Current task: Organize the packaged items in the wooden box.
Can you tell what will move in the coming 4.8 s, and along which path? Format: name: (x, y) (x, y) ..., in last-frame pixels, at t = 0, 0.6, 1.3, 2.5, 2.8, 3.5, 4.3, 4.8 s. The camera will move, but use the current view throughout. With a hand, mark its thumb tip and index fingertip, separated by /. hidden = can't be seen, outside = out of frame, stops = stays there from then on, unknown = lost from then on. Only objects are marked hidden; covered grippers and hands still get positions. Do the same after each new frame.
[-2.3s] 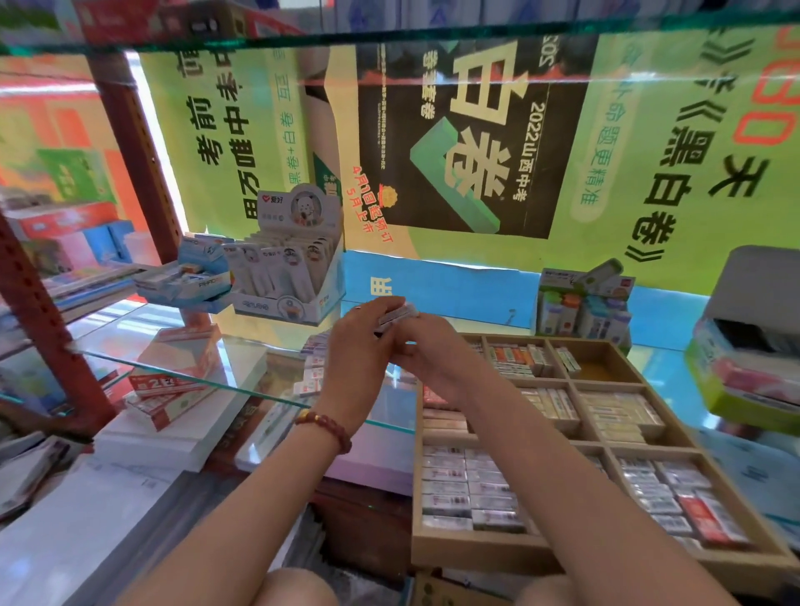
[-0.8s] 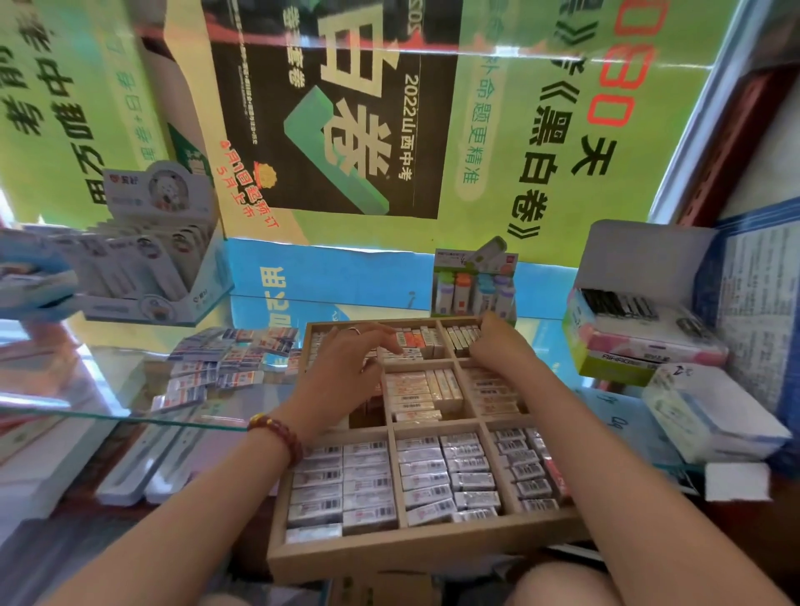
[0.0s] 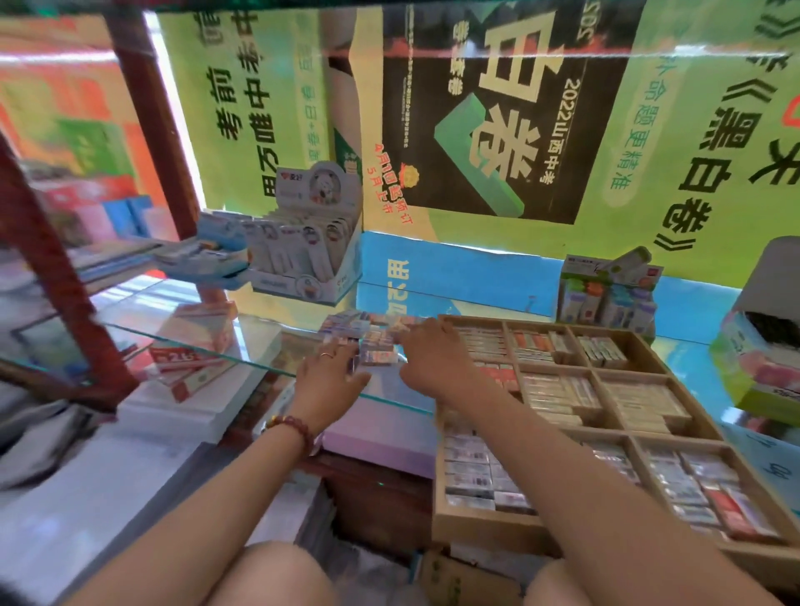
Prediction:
small stack of blue-and-white packaged erasers: (334, 362) (337, 361) (344, 334) (292, 345) (286, 347) (338, 328) (540, 331) (655, 335)
left hand: (365, 371)/(356, 347) (347, 369)/(328, 348) (343, 354)/(338, 334) (276, 341)/(292, 343) (261, 350)/(279, 347) (306, 345)/(319, 339) (545, 333)/(541, 312) (616, 365)/(613, 350)
right hand: (409, 355)/(398, 333) (391, 357)/(393, 335) (349, 342)/(354, 325) (334, 350)/(322, 330) (363, 366)/(356, 347) (340, 334)/(340, 314) (546, 341)/(539, 326) (647, 337)/(668, 344)

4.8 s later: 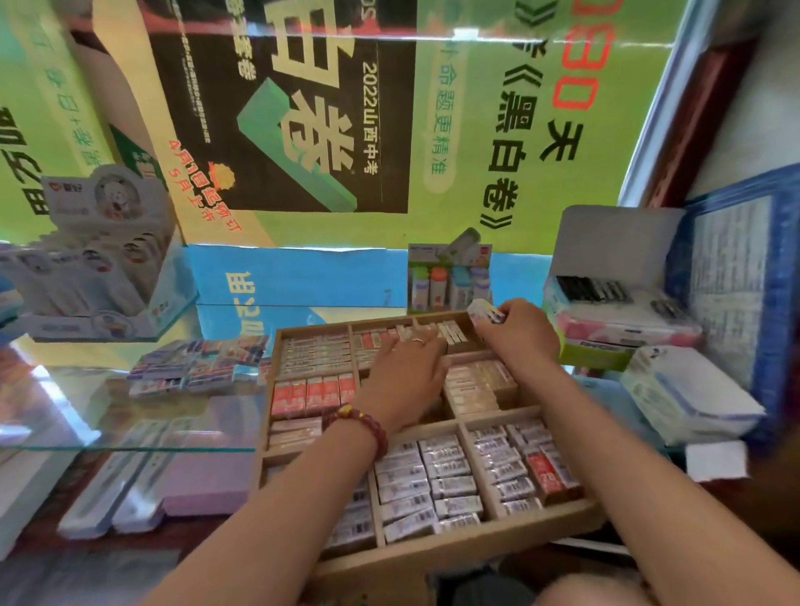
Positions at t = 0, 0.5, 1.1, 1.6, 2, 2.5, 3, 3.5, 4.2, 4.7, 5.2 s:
small stack of blue-and-white packaged erasers: (485, 312) (463, 318) (468, 332) (455, 336) stops
bunch of blue-and-white packaged erasers: hidden hidden hidden hidden hidden (199, 372) (194, 375) (172, 384) (165, 394) (158, 391) (108, 379)
left hand: (447, 351)/(449, 335) (449, 356)/(446, 344) (450, 356)/(446, 349) (431, 340)/(434, 332) (228, 366)/(225, 345) (185, 397)/(172, 371) (167, 399)/(164, 382) (165, 398)/(162, 385) (167, 403)/(155, 387) (164, 405)/(143, 391) (93, 373)/(91, 381)
right hand: (477, 316)/(498, 318) (464, 315)/(479, 298) (482, 332)/(475, 331) (461, 315)/(452, 316) (286, 357)/(278, 357) (242, 358)/(237, 346) (227, 373)/(233, 354) (179, 380)/(202, 369) (198, 373)/(212, 370) (188, 389)/(205, 379) (181, 367)/(212, 375)

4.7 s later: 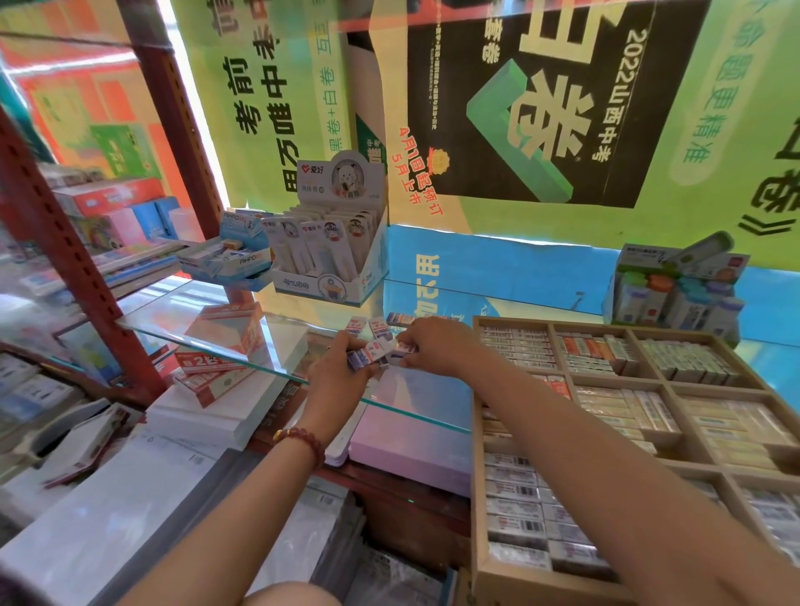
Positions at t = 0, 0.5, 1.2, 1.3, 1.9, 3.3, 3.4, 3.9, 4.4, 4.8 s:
bunch of blue-and-white packaged erasers: (372, 351) (343, 332) (363, 342) (364, 344) (362, 347) (402, 300) (440, 300) (664, 317) (727, 334) (714, 359)
left hand: (377, 364)/(365, 348) (335, 325)/(333, 331) (360, 356)/(365, 343) (361, 354)/(366, 340) (339, 335)/(348, 333) (390, 290)/(399, 280) (431, 289)/(440, 283) (657, 300)/(632, 296) (701, 318)/(671, 311) (672, 370)/(667, 369)
right hand: (395, 355)/(406, 349) (395, 334)/(420, 347) (377, 330)/(374, 327) (376, 328)/(370, 328) (378, 344)/(370, 337) (401, 301)/(410, 286) (439, 300)/(451, 291) (661, 337)/(648, 313) (710, 345)/(721, 352) (736, 372)/(699, 361)

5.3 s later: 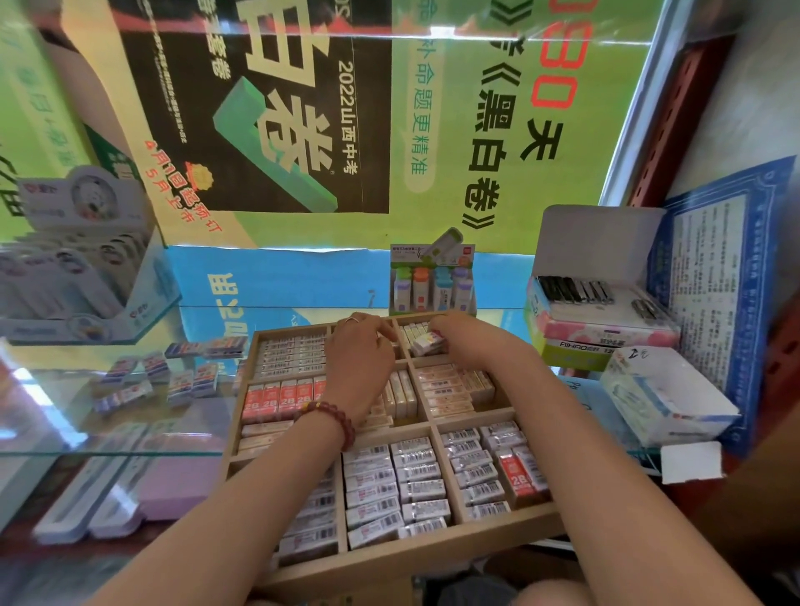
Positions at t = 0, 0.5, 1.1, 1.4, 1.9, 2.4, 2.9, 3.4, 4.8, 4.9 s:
handful of blue-and-white packaged erasers: (192, 382) (192, 382) (192, 382) (192, 382) (192, 382) (192, 382) (192, 382) (192, 382) (149, 411) (147, 416)
left hand: (376, 338)/(396, 339) (381, 340)/(399, 341) (404, 348)/(420, 341) (399, 347)/(420, 340) (396, 354)/(419, 342) (395, 351)/(420, 343) (411, 359)/(443, 339) (372, 340)/(392, 328) (151, 428)/(139, 384) (148, 432)/(141, 387)
right hand: (454, 346)/(430, 334) (444, 346)/(430, 349) (451, 341)/(438, 342) (455, 338)/(437, 336) (428, 339)/(456, 329) (449, 326)/(459, 335) (452, 309)/(460, 332) (443, 313)/(450, 326) (183, 418)/(178, 390) (175, 418)/(167, 385)

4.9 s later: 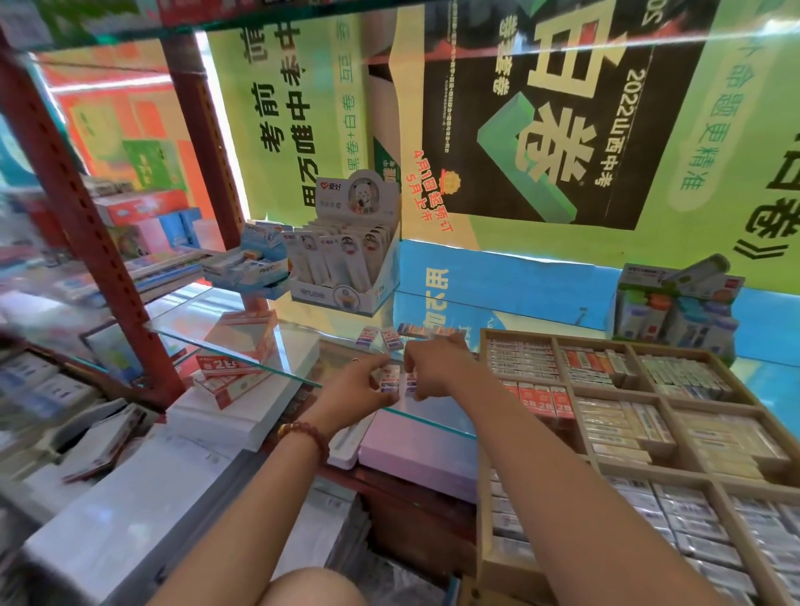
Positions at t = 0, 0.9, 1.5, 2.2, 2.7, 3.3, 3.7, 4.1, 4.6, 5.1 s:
handful of blue-and-white packaged erasers: (394, 380) (395, 377) (401, 351) (639, 329) (684, 377) (719, 363) (703, 363) (654, 335) (645, 350) (649, 355)
left hand: (396, 394)/(389, 355) (405, 393)/(404, 350) (416, 375)/(412, 341) (645, 365)/(625, 279) (652, 378)/(657, 353) (675, 383)/(687, 380) (673, 384)/(684, 382) (615, 358)/(630, 362) (612, 366)/(622, 369) (610, 365)/(619, 369)
right hand: (417, 388)/(410, 358) (432, 370)/(434, 354) (396, 357)/(414, 351) (627, 329)/(659, 363) (704, 390)/(687, 395) (719, 374)/(717, 368) (699, 378)/(699, 378) (656, 333)/(677, 340) (635, 355)/(671, 352) (649, 358)/(675, 361)

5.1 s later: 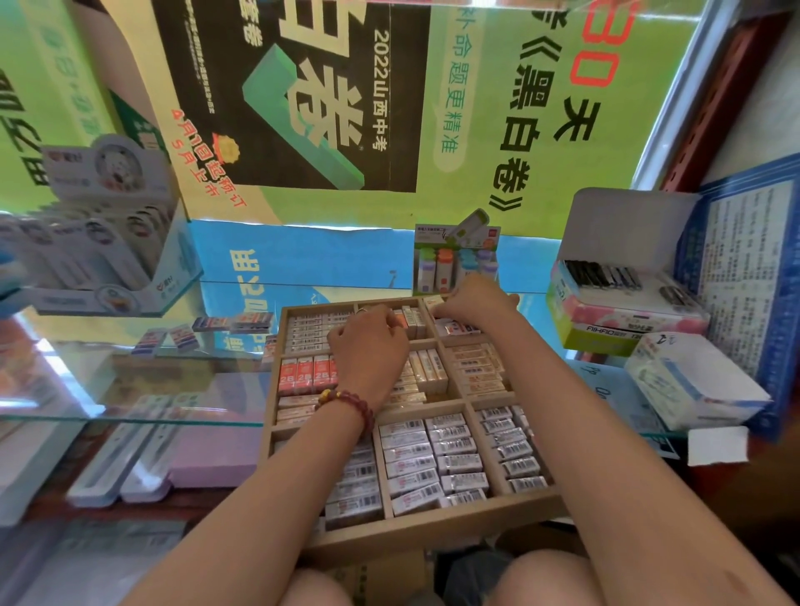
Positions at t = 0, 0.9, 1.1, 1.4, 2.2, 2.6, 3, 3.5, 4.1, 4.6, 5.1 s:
blue-and-white packaged eraser: hidden hidden (248, 323) (241, 320) (258, 287) (410, 283) (474, 297) hidden hidden hidden hidden
blue, white and pink packaged eraser: hidden hidden hidden (233, 321) (254, 287) (389, 298) (383, 312) (354, 306) (446, 292) (421, 313) (416, 310)
left hand: (393, 321)/(403, 323) (316, 306)/(328, 306) (226, 337)/(223, 317) (203, 356)/(188, 324) (272, 332)/(232, 279) (406, 315)/(387, 268) (400, 328)/(387, 287) (377, 318)/(358, 280) (449, 321)/(454, 249) (374, 345)/(385, 336) (367, 330)/(383, 341)
right hand: (433, 307)/(453, 306) (431, 285)/(429, 292) (342, 305)/(344, 307) (256, 319)/(248, 302) (248, 292)/(280, 307) (403, 286)/(419, 304) (473, 294)/(490, 296) (526, 291)/(499, 286) (438, 286)/(435, 290) (425, 309)/(420, 300) (427, 300)/(419, 293)

